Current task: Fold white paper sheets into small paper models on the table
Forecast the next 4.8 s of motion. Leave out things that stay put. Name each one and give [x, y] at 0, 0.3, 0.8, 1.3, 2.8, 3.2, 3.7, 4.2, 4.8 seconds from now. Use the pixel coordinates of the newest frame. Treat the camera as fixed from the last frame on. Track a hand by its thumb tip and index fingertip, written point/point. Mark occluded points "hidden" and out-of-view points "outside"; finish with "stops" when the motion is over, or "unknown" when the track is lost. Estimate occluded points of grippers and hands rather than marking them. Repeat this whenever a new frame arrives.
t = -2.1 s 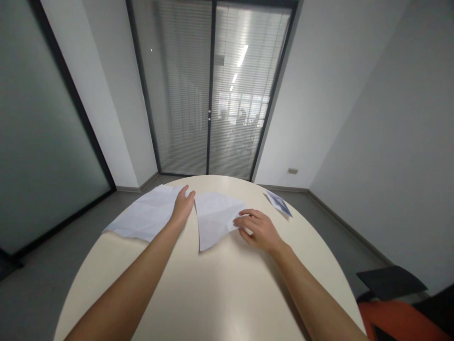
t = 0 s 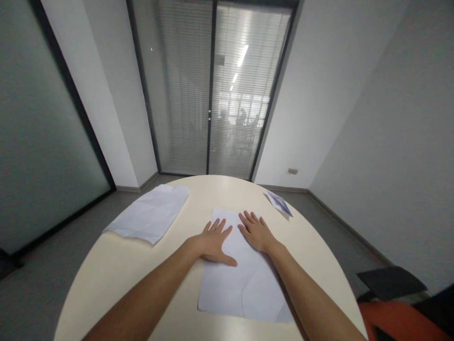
white paper sheet: [240, 263] [241, 263] [240, 258] [237, 254] [227, 220] [227, 217] [227, 215] stops
left hand: [238, 268]/[232, 227] [239, 268]/[230, 224] [237, 264]/[229, 224] [222, 228]/[219, 215] [220, 227]/[223, 228] [224, 244]/[227, 231] [224, 245]/[227, 232] [211, 229]/[212, 232] [210, 212]/[209, 215]
right hand: [239, 225]/[240, 214] [232, 230]/[229, 218] [247, 221]/[250, 211] [234, 238]/[231, 221] [238, 257]/[233, 227] [238, 245]/[237, 221] [238, 238]/[234, 235] [242, 235]/[240, 228] [252, 218]/[255, 221]

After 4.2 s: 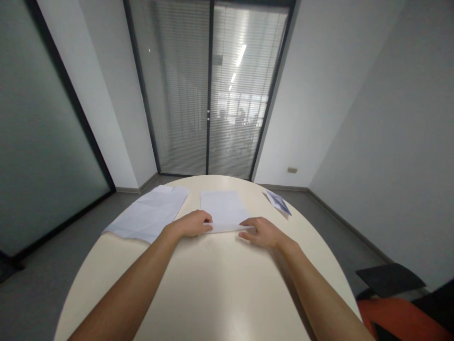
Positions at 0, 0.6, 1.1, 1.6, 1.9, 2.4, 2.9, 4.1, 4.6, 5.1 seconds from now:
white paper sheet: [224, 212] [225, 211] [230, 211] [230, 210] [231, 214] [229, 217] [231, 223] [230, 228] [229, 230] [232, 226]
left hand: [211, 228]/[211, 231] [209, 211]/[209, 215] [212, 212]/[210, 201] [208, 208]/[208, 197] [208, 206]/[205, 195] [204, 218]/[202, 201] [217, 233]/[220, 213] [217, 228]/[221, 215] [225, 235]/[226, 221] [227, 240]/[230, 227]
right hand: [241, 234]/[239, 227] [251, 216]/[254, 219] [253, 213]/[255, 211] [254, 212]/[254, 204] [251, 217]/[253, 206] [250, 220]/[250, 207] [250, 225]/[248, 211] [237, 228]/[243, 213] [233, 237]/[231, 219] [238, 229]/[237, 217]

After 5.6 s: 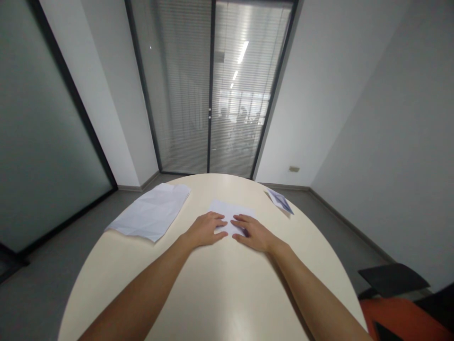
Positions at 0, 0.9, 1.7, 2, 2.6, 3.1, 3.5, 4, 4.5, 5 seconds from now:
white paper sheet: [231, 219] [231, 218] [231, 214] [233, 213] [236, 212] [237, 220] [239, 230] [238, 243] [237, 233] [235, 232]
left hand: [226, 233]/[228, 225] [227, 232]/[229, 229] [220, 223]/[224, 223] [218, 217]/[218, 217] [216, 211]/[213, 199] [215, 208]/[208, 195] [224, 233]/[233, 230] [233, 249]/[240, 239] [234, 242]/[238, 231] [228, 238]/[233, 233]
right hand: [235, 237]/[232, 222] [236, 237]/[231, 224] [242, 223]/[238, 226] [251, 222]/[248, 221] [256, 208]/[260, 212] [254, 210]/[256, 202] [254, 216]/[254, 205] [238, 226]/[230, 222] [240, 223]/[237, 215] [242, 226]/[237, 219]

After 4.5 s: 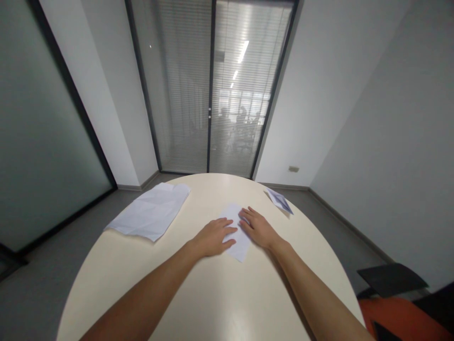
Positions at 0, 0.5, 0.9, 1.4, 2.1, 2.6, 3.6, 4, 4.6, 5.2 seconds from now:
white paper sheet: [237, 233] [235, 231] [226, 223] [226, 222] [225, 218] stops
left hand: [234, 242]/[238, 230] [228, 238]/[233, 232] [220, 224]/[222, 217] [219, 225]/[217, 213] [222, 227]/[225, 223] [224, 226]/[224, 226] [223, 223]/[224, 226] [223, 224]/[223, 226] [222, 226]/[228, 222] [226, 230]/[230, 227]
right hand: [240, 223]/[237, 214] [242, 225]/[237, 219] [233, 240]/[229, 225] [235, 249]/[231, 223] [236, 239]/[232, 227] [237, 228]/[233, 231] [240, 219]/[240, 224] [242, 219]/[238, 217] [243, 220]/[237, 219] [242, 221]/[236, 221]

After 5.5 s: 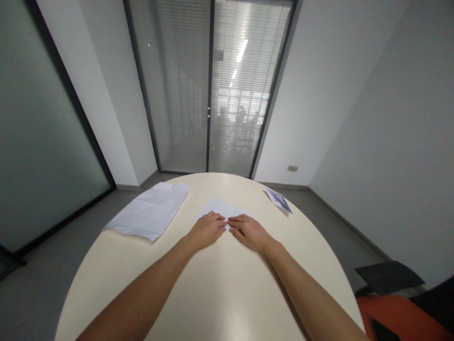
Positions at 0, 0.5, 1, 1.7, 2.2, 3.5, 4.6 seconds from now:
white paper sheet: [223, 213] [224, 215] [224, 218] [223, 228] [230, 234] [227, 229] [226, 222]
left hand: [225, 228]/[229, 226] [228, 233]/[228, 230] [229, 237]/[236, 230] [221, 226]/[227, 220] [225, 239]/[235, 228] [224, 233]/[229, 221] [221, 225]/[225, 222]
right hand: [231, 229]/[225, 225] [232, 229]/[227, 219] [236, 226]/[237, 212] [235, 230]/[227, 227] [238, 224]/[232, 221] [236, 226]/[229, 221] [237, 234]/[230, 226]

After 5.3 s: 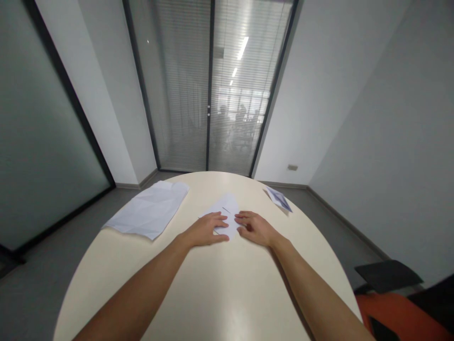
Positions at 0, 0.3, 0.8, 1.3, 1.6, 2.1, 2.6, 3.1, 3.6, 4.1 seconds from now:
left hand: [227, 240]/[228, 227] [226, 235]/[227, 227] [227, 241]/[228, 229] [227, 239]/[229, 234] [229, 233]/[230, 234] [227, 225]/[228, 226] [225, 222]/[226, 223] [222, 219]/[223, 216] [220, 218]/[223, 211] [221, 217]/[224, 217]

